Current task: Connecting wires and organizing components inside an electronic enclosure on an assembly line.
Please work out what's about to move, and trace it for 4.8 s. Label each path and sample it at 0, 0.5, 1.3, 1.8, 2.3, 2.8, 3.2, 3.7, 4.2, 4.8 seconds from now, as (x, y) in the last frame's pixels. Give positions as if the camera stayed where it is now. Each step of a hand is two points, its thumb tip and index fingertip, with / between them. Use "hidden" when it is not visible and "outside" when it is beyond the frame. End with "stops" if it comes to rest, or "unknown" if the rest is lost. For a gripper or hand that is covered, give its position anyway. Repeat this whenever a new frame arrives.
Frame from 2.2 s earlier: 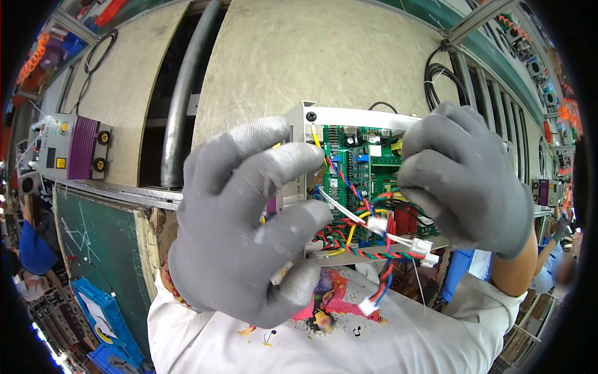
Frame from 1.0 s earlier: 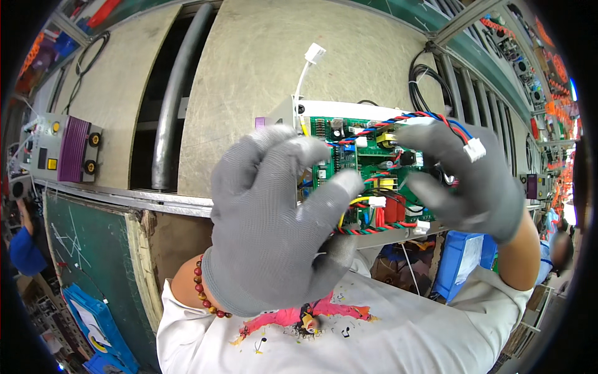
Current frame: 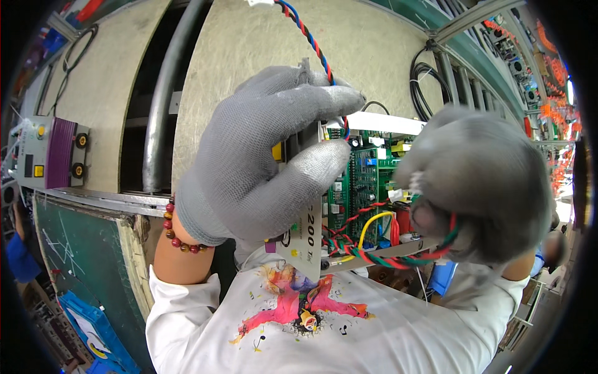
red-blue-black twisted wire with connector: (323, 62) (382, 98) (325, 49) (324, 52) (322, 54) (320, 56) hidden hidden hidden hidden
red-green-black twisted wire with connector: (411, 261) (419, 211) (346, 194) (327, 188) (317, 191) (331, 152) stops
red-green-black twisted wire with connector: (340, 247) (340, 247) (340, 247) (340, 247) (340, 247) (406, 273) hidden hidden hidden hidden
left hand: (326, 167)/(337, 106) (347, 196)/(358, 150) (320, 121)/(340, 96) (297, 136)/(340, 80) (282, 129)/(337, 70) (333, 142)/(349, 86) (346, 196)/(346, 118) (340, 206)/(369, 196) (343, 224)/(374, 174) (362, 233)/(402, 167)
right hand: (400, 195)/(417, 166) (395, 198)/(392, 166) (384, 170)/(378, 155) (367, 169)/(366, 159) (358, 184)/(350, 162) (428, 240)/(422, 225) (389, 147)/(393, 111) (349, 320)/(366, 319) (342, 229)/(359, 224) (350, 227)/(357, 224)

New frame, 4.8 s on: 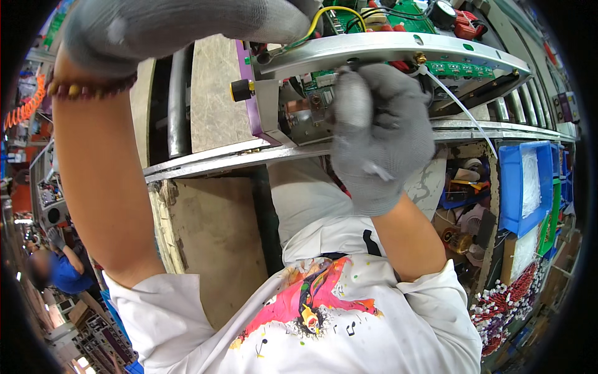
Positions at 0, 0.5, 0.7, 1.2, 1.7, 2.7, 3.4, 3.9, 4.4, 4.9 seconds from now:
red-green-black twisted wire with connector: hidden (353, 85) (354, 85) (340, 100) (368, 84) (382, 71) (373, 82) (378, 85) (334, 36) (313, 32)
left hand: (307, 30)/outside (280, 62)/(294, 9) (287, 67)/(306, 29) (324, 162)/(331, 115) (364, 132)/(354, 111) (334, 118)/(329, 81) (334, 129)/(338, 83) (334, 133)/(351, 89) (352, 139)/(352, 89) (345, 124)/(347, 74)
right hand: (337, 82)/(347, 79) (366, 102)/(363, 83) (368, 97)/(364, 79) (329, 116)/(335, 97) (378, 117)/(358, 96) (376, 83)/(379, 74) (355, 96)/(363, 76) (358, 98)/(368, 79) (383, 93)/(380, 77) (377, 93)/(370, 77)

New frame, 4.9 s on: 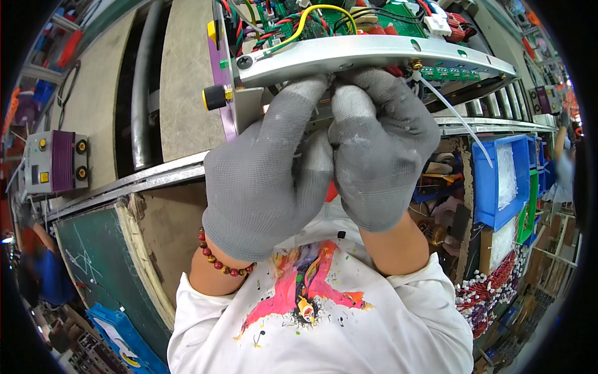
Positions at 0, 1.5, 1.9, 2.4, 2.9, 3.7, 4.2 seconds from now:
red-green-black twisted wire with connector: (273, 34) (297, 117) (297, 117) (297, 117) (297, 117) (297, 117) hidden
left hand: (306, 136)/(308, 81) (288, 125)/(214, 4) outside outside outside (180, 152)/(91, 77) (337, 113)/(289, 93)
right hand: (340, 101)/(333, 84) (361, 86)/(345, 125) (420, 237)/(409, 207) outside outside (367, 2)/outside (380, 56)/(349, 29)

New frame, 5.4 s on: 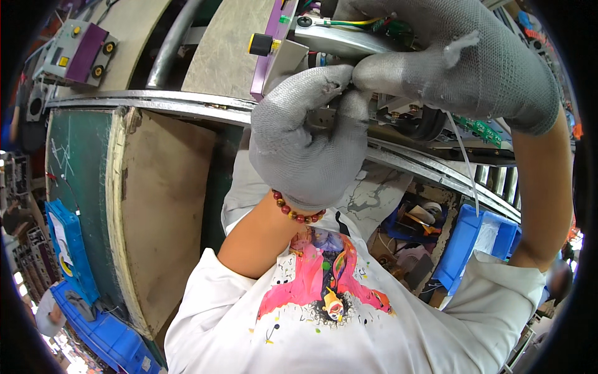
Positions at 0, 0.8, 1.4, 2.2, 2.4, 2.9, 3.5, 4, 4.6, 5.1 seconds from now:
white two-lead wire with connector: outside outside outside outside outside outside outside outside outside (368, 32)
left hand: (358, 98)/(331, 83) (372, 102)/(365, 86) (383, 106)/(374, 85) (404, 147)/(405, 113) (405, 154)/(409, 121) (388, 146)/(402, 127) outside outside (328, 22)/outside (285, 30)/outside
right hand: (374, 101)/(351, 50) (380, 96)/(377, 61) (401, 89)/(399, 57) (411, 84)/(373, 49) (421, 99)/(385, 65) (416, 87)/(370, 26) outside outside outside (399, 36)/(380, 8)

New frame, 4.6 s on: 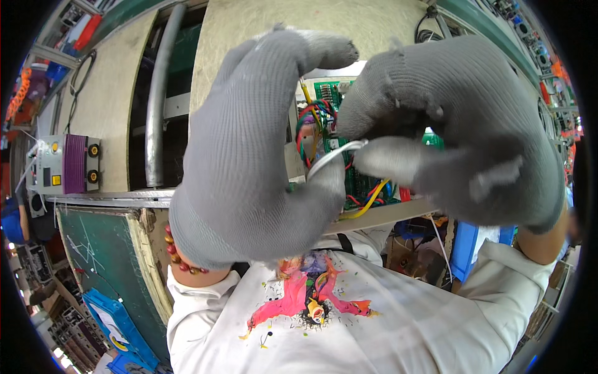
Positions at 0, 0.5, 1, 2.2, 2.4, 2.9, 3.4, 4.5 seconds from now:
white two-lead wire with connector: (332, 156) (341, 174) (355, 173) (312, 166) stops
red-blue-black twisted wire with connector: (381, 184) (381, 184) (381, 184) (381, 184) (381, 184) (352, 149) (322, 117) (329, 117)
left hand: (304, 165)/(329, 55) (276, 217)/(290, 76) (285, 204)/(295, 90) (278, 228)/(260, 74) (309, 228)/(287, 116) (282, 218)/(241, 145) (282, 279)/(212, 215) (269, 224)/(236, 195)
right hand: (365, 154)/(351, 128) (371, 154)/(349, 139) (363, 142)/(347, 135) (377, 171)/(357, 145) (379, 162)/(365, 125) (356, 174)/(324, 134) (358, 200)/(338, 165) (369, 178)/(358, 175)

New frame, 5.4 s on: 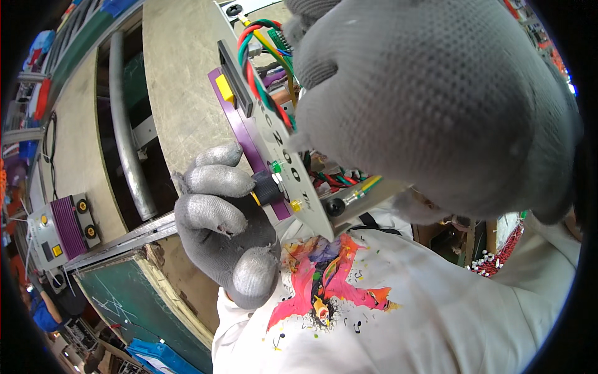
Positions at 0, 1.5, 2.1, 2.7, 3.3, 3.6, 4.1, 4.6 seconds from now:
white two-lead wire with connector: (282, 119) (282, 119) (282, 119) (282, 119) (171, 164) (136, 182) (101, 204) (105, 199)
red-blue-black twisted wire with connector: hidden (295, 68) (291, 60) (294, 44) (184, 109) (152, 137) (92, 160) (105, 170)
red-green-black twisted wire with connector: (247, 65) (247, 65) (247, 65) (247, 65) (167, 138) (154, 146) (110, 183) (111, 188)
left hand: (273, 280)/(230, 221) (345, 209)/(269, 199) (337, 221)/(260, 208) (321, 195)/(257, 193) (185, 174)/(165, 156) (172, 179)/(157, 171) (116, 224)/(119, 205) (136, 219)/(134, 190)
right hand: (384, 146)/(373, 135) (372, 151)/(367, 125) (396, 140)/(386, 116) (425, 90)/(357, 86) (246, 120)/(206, 106) (279, 107)/(243, 87) (523, 160)/(521, 156) (519, 159)/(518, 164)

